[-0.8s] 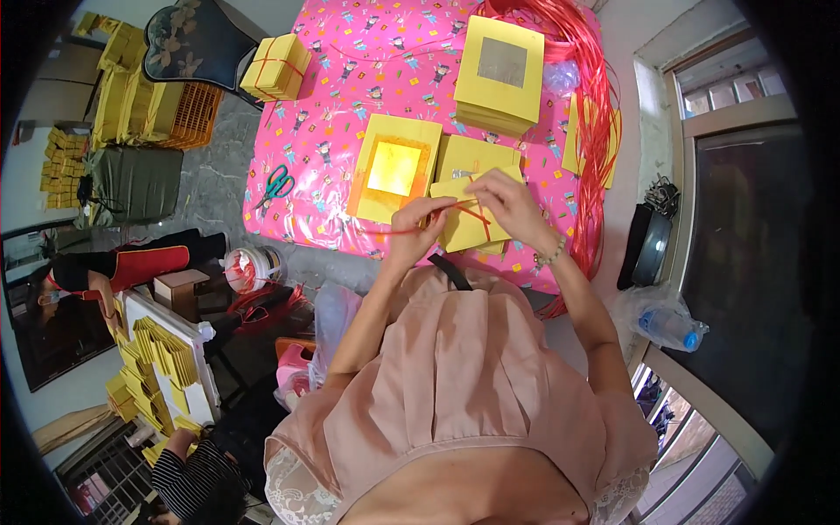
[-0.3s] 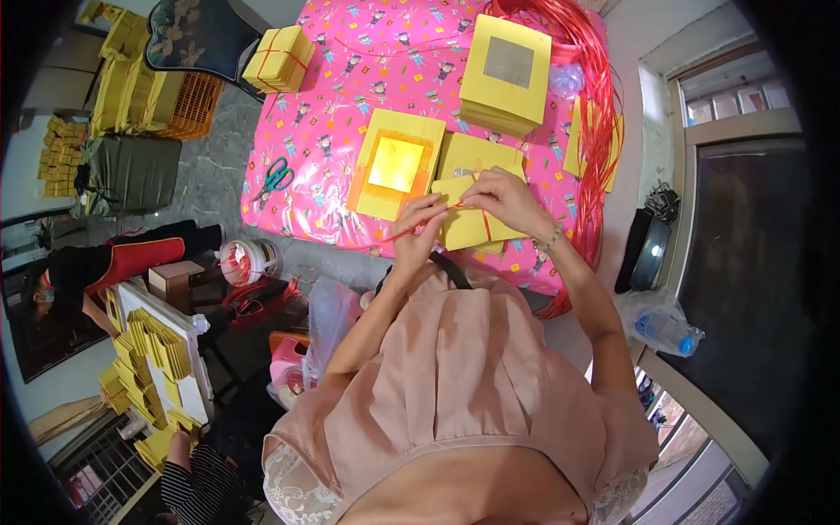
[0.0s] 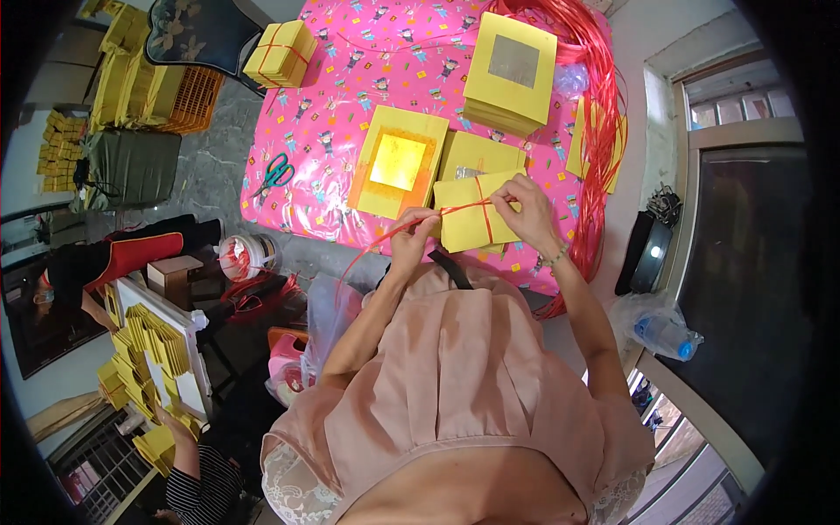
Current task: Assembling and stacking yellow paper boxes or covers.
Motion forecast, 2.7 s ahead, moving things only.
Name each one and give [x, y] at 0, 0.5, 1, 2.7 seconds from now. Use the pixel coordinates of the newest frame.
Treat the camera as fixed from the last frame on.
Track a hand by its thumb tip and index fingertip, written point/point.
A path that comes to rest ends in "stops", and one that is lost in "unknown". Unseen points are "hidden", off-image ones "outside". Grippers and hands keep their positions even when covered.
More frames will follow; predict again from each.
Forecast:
left hand: [434, 220]/[435, 215] [451, 205]/[453, 206] [450, 197]/[451, 197] [462, 202]/[466, 192]
right hand: [495, 200]/[501, 203] [499, 203]/[502, 201] [499, 200]/[504, 199] [479, 199]/[481, 193]

